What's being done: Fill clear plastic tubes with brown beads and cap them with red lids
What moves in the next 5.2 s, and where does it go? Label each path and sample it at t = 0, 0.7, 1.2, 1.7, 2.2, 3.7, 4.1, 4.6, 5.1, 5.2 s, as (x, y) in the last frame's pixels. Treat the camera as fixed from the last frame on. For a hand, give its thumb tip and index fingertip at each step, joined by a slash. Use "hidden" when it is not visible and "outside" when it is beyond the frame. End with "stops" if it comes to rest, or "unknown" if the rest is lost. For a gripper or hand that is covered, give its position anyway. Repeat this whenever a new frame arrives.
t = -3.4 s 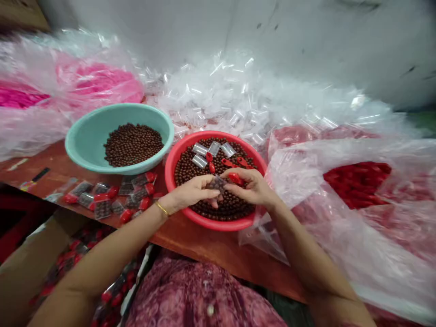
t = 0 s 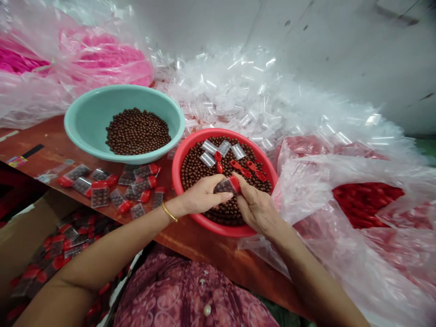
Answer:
clear plastic tube: (224, 186) (227, 197) (221, 194) hidden hidden (88, 198) stops
red lid: (235, 184) (238, 197) (229, 191) hidden hidden (101, 188) stops
clear plastic tube: (208, 160) (208, 160) (208, 160) (208, 160) (212, 157) (228, 185) (227, 184) (224, 184) (222, 188) (224, 189)
red lid: hidden hidden hidden (205, 190) (231, 186) (243, 182) (247, 180) (238, 182) (234, 184) (236, 186)
left hand: (233, 196)/(227, 193) (228, 207)/(223, 205) (224, 197)/(219, 193) (121, 192)/(114, 190) (209, 159)/(205, 160) (233, 194)/(232, 190) (229, 190)/(225, 190) (229, 192)/(223, 192) (231, 199)/(224, 193) (229, 202)/(224, 196)
right hand: (240, 194)/(230, 170) (247, 157)/(220, 157) (243, 151)/(213, 158) (209, 188)/(208, 189) (234, 188)/(227, 183) (237, 182)/(228, 171) (240, 187)/(232, 171) (240, 192)/(236, 172) (236, 196)/(228, 179) (242, 189)/(230, 178)

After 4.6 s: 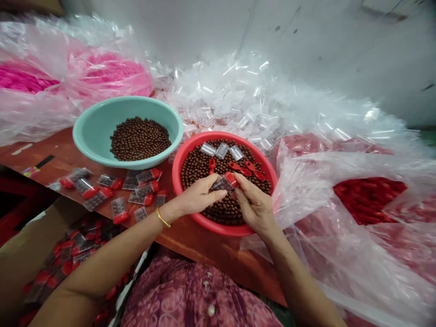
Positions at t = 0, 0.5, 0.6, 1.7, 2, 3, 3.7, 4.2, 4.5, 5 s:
clear plastic tube: (221, 184) (220, 188) (222, 189) hidden hidden hidden hidden (133, 205) stops
red lid: (231, 180) (229, 182) (230, 184) hidden hidden hidden hidden (146, 199) stops
clear plastic tube: (208, 149) (208, 149) (208, 149) (208, 149) (208, 149) hidden (233, 179) (223, 183) (227, 187) (224, 188)
red lid: (212, 165) (212, 165) (212, 165) (212, 164) (221, 168) (245, 167) (257, 162) (248, 162) (243, 179) (246, 183)
left hand: (227, 192)/(221, 192) (229, 198)/(223, 193) (228, 202)/(223, 196) (141, 198)/(137, 196) (204, 167)/(197, 173) (205, 170)/(202, 176) (239, 186)/(243, 183) (234, 193)/(228, 188) (234, 200)/(231, 195) (232, 198)/(228, 196)
right hand: (238, 191)/(232, 172) (234, 195)/(225, 179) (239, 188)/(227, 179) (206, 166)/(216, 167) (229, 172)/(227, 174) (245, 172)/(246, 179) (255, 167)/(249, 169) (246, 170)/(244, 171) (237, 194)/(233, 185) (233, 192)/(234, 190)

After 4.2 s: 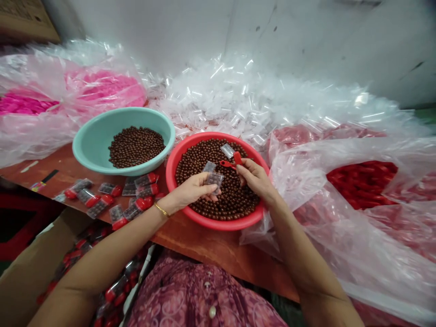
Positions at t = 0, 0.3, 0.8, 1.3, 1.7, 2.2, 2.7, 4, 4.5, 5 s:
clear plastic tube: (214, 181) (217, 184) (213, 184) (214, 182) (211, 184) (209, 186) (207, 188) (204, 184) (212, 191) (213, 208)
red lid: (237, 159) (230, 174) (232, 178) (225, 171) (219, 178) (214, 180) (214, 183) (211, 181) (219, 189) (215, 206)
left hand: (222, 189)/(219, 185) (222, 195)/(221, 191) (220, 193)/(219, 192) (220, 191)/(220, 187) (219, 194)/(219, 188) (219, 195)/(219, 188) (217, 197)/(212, 195) (211, 196)/(207, 193) (215, 200)/(213, 200) (215, 211)/(214, 204)
right hand: (235, 166)/(234, 168) (224, 189)/(222, 181) (220, 188)/(223, 186) (230, 173)/(221, 171) (226, 180)/(215, 173) (220, 180)/(209, 180) (219, 190)/(210, 182) (217, 191)/(212, 179) (225, 167)/(217, 176) (202, 176)/(192, 168)

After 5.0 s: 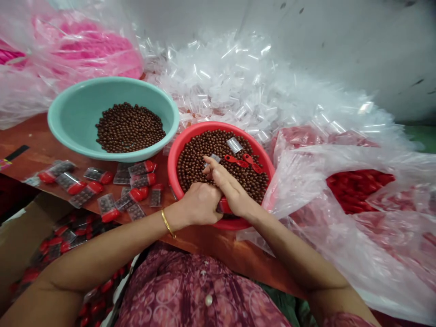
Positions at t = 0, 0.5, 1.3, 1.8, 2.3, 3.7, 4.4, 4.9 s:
clear plastic tube: (219, 206) hidden hidden hidden (90, 199) stops
red lid: (226, 206) (121, 197) hidden hidden (108, 191) stops
clear plastic tube: (214, 160) (214, 160) (225, 167) (232, 172) (232, 170) (220, 175) (221, 188) (219, 196)
red lid: (234, 160) (231, 159) (251, 150) (254, 150) (250, 151) (228, 170) (232, 186) (229, 194)
left hand: (219, 208)/(217, 200) (125, 196)/(118, 199) (208, 162)/(202, 166) (228, 179)/(235, 177) (233, 181)/(235, 171) (225, 185)/(222, 178) (220, 196)/(215, 192) (216, 200)/(213, 197)
right hand: (214, 172)/(200, 161) (237, 164)/(236, 163) (252, 159)/(248, 164) (253, 158)/(248, 163) (250, 159)/(245, 163) (232, 178)/(221, 163) (238, 153)/(216, 156) (244, 155)/(215, 152)

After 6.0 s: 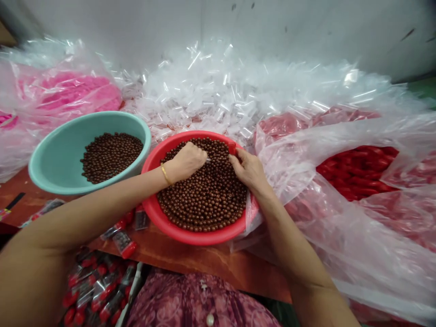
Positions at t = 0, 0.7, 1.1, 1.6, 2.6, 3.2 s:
clear plastic tube: (206, 159) (214, 180) (195, 184) (192, 198) (193, 204) (185, 203)
red lid: (232, 149) (229, 150) (229, 151) (206, 188) (198, 198) (190, 201)
left hand: (199, 158)/(198, 161) (212, 188)/(215, 182) (204, 196)/(202, 187) (197, 211)/(197, 206) (197, 214)/(194, 211) (198, 213)/(186, 212)
right hand: (230, 156)/(228, 160) (228, 157)/(227, 162) (228, 160)/(225, 163) (197, 202)/(201, 197) (203, 206)/(192, 195) (187, 217)/(187, 193)

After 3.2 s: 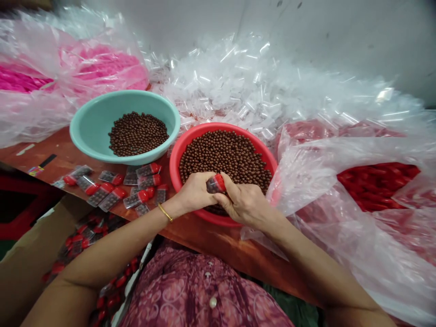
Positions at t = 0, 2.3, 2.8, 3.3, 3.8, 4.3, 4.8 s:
handful of red lids: hidden (333, 161) (248, 174) stops
handful of clear plastic tubes: hidden hidden hidden (231, 117) (220, 129) (215, 151) (213, 150)
left hand: (225, 195)/(213, 193) (210, 116)/(201, 119) (219, 113)/(202, 118) (231, 111)/(227, 118) (224, 116)/(223, 110) (210, 161)/(209, 156) (205, 177)/(202, 185)
right hand: (218, 196)/(216, 176) (321, 159)/(318, 147) (258, 153)/(249, 142) unknown

